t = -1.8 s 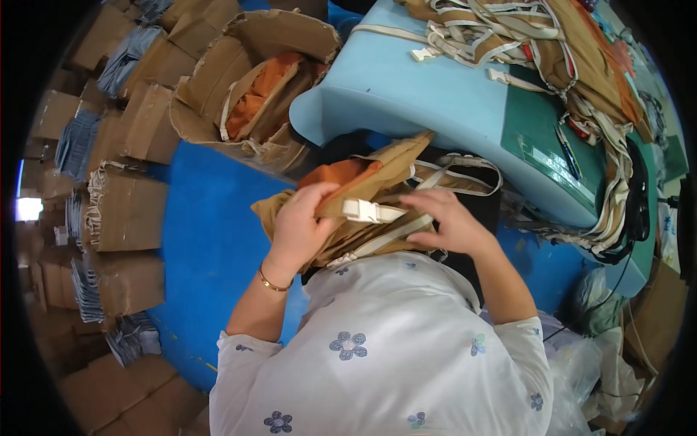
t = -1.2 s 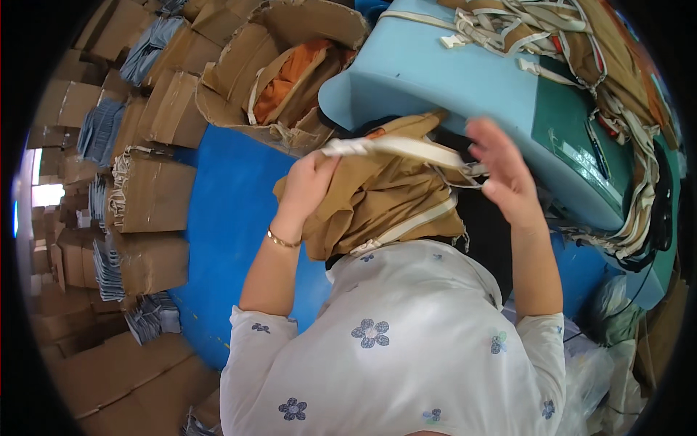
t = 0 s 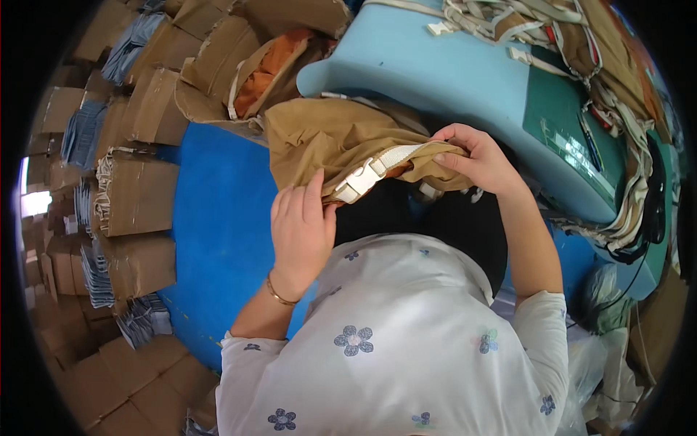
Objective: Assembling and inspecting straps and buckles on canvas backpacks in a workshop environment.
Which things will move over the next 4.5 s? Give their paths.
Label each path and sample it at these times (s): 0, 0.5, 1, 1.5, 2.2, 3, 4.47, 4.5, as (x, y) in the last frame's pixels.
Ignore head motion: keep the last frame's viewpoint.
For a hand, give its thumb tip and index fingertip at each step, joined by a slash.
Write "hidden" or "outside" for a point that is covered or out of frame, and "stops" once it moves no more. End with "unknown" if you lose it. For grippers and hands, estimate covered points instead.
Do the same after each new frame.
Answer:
tan and orange canvas backpack: (354, 147) (371, 179) (357, 136) (393, 60) (396, 52) (368, 82) (388, 64) (394, 62)
left hand: (334, 208)/(323, 177) (306, 194)/(262, 142) (314, 104)/(337, 41) (403, 70)/(404, 46) outside (247, 82)/(256, 61) (379, 170)/(366, 157) (387, 175)/(370, 160)
right hand: (437, 158)/(433, 145) (421, 149)/(401, 124) (492, 130)/(469, 104) (494, 52)/(498, 57) (500, 61)/(504, 51) (492, 74)/(491, 57) (510, 48)/(505, 50) (512, 50)/(507, 52)

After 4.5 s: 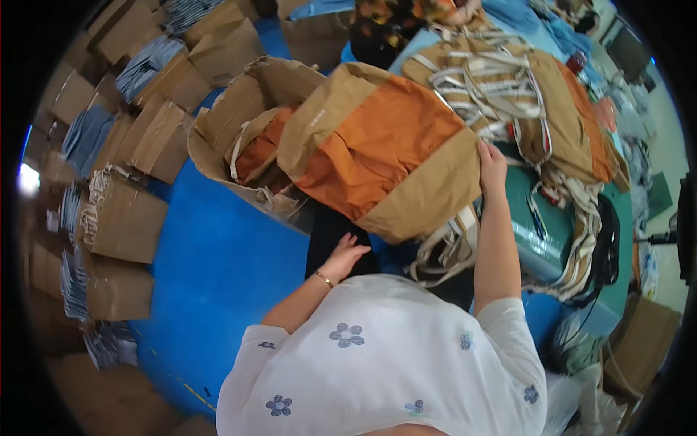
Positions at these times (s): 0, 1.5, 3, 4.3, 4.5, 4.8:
tan and orange canvas backpack: (381, 150) (385, 132) (258, 74) (269, 117) (267, 114) (276, 130)
left hand: (366, 247)/(351, 233) (322, 191)/(323, 185) (209, 4)/(207, 8) (235, 103)/(250, 84) (227, 80)/(221, 55) (321, 164)/(321, 149)
right hand: (479, 142)/(475, 142) (409, 220)/(414, 204) (484, 202)/(484, 198) (485, 202)/(485, 198) (483, 205)/(484, 200) (477, 199)/(477, 196)

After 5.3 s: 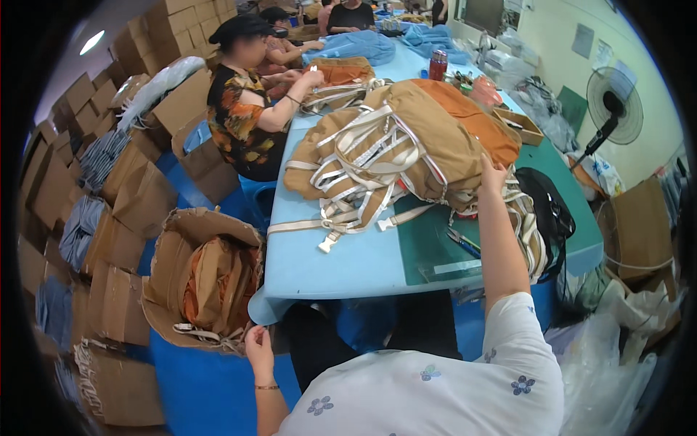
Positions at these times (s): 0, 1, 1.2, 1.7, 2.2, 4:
tan and orange canvas backpack: (441, 136) (365, 188) (367, 195) (286, 192) (280, 208) (100, 380)
left hand: (265, 332)/(261, 327) (205, 303)/(256, 256) (275, 277)/(291, 266) (268, 312)/(284, 294) (234, 244)/(259, 216) unknown
right hand: (479, 153)/(495, 162) (435, 92)/(409, 82) (418, 104)/(401, 94) (366, 136)/(355, 123) (350, 241)/(334, 224) (230, 358)/(213, 339)

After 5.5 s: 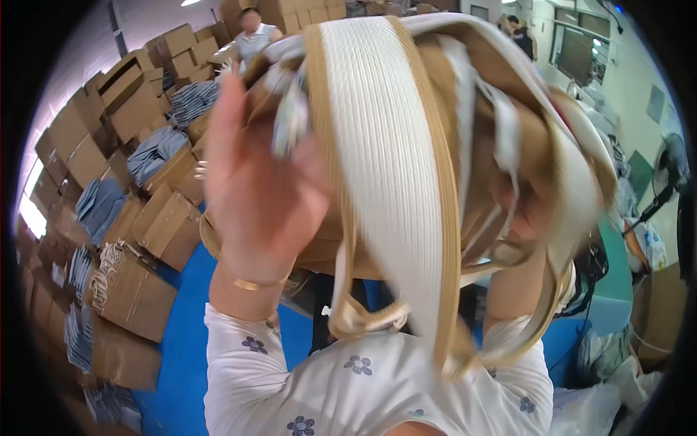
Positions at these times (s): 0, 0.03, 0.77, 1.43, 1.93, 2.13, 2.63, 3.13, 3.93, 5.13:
tan and orange canvas backpack: (403, 163) (409, 166) (405, 203) (404, 200) (406, 200) (404, 200) (407, 198) (403, 204) (397, 195) (395, 197)
left hand: (219, 80)/(299, 43) (240, 77)/(312, 42) (366, 276)/(361, 261) (412, 215)/(408, 220) (420, 224)/(415, 230) (413, 219)/(415, 224) (425, 260)/(420, 238) (412, 278)/(414, 266) (408, 245)/(407, 255) (405, 261)/(408, 254)
right hand: (497, 164)/(486, 139) (496, 154)/(484, 130) (460, 212)/(467, 202) (480, 258)/(484, 246) (428, 250)/(442, 237) (436, 246)/(447, 234) (437, 229)/(445, 223) (425, 250)/(430, 251) (421, 224)/(424, 236) (432, 211)/(429, 227)

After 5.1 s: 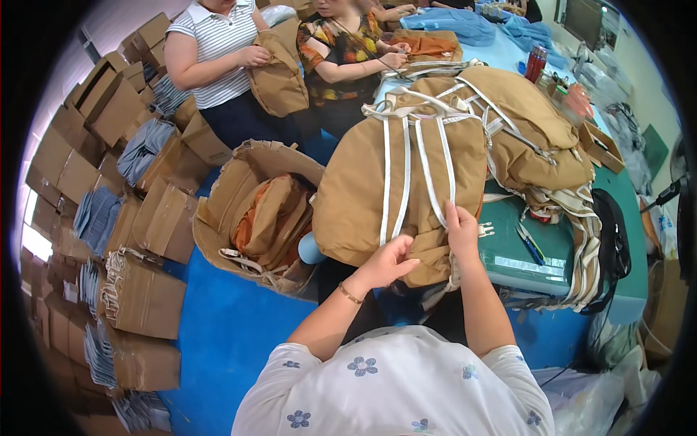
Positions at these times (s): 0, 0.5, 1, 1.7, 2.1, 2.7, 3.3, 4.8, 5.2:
tan and orange canvas backpack: (403, 185) (402, 188) (405, 198) (404, 203) (408, 203) (421, 206) (410, 206) stops
left hand: (417, 266)/(421, 257) (441, 233)/(442, 231) (393, 169)/(398, 173) (419, 294)/(424, 284) (458, 276)/(465, 259) (495, 314)/(508, 286) (451, 290)/(463, 280) (461, 264)/(457, 244) (461, 268)/(458, 245)
right hand: (448, 203)/(444, 222) (439, 237)/(452, 230) (430, 334)/(424, 316) (536, 263)/(540, 241) (552, 287)/(566, 255) (563, 250)/(561, 237) (490, 209)/(483, 215) (488, 249)/(490, 252) (496, 247)/(496, 251)

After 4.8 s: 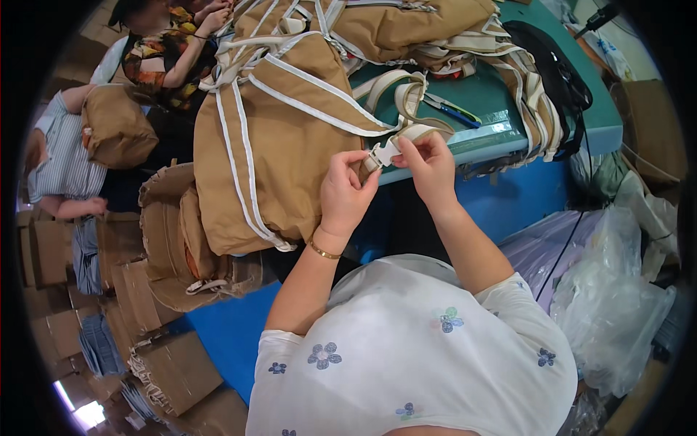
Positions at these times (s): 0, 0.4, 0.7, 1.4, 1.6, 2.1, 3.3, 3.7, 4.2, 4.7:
tan and orange canvas backpack: (278, 147) (277, 149) (275, 151) (281, 147) (277, 144) (261, 162) (266, 166) (254, 175) (281, 166) (283, 168)
left hand: (378, 174)/(360, 155) (381, 177)/(362, 156) (380, 176)/(363, 156) (355, 209)/(352, 188) (357, 217)/(352, 197) (345, 229)/(333, 206) (270, 251)/(262, 238) (211, 233)/(210, 224) (272, 224)/(268, 216) (251, 204)/(241, 203)
right hand: (399, 141)/(405, 142) (406, 135)/(411, 138) (392, 147)/(398, 149) (360, 207)/(353, 196) (401, 151)/(396, 151) (403, 152)/(383, 152) (346, 299)/(341, 298) (309, 115)/(289, 104) (339, 90)/(333, 91) (349, 70)/(333, 75)

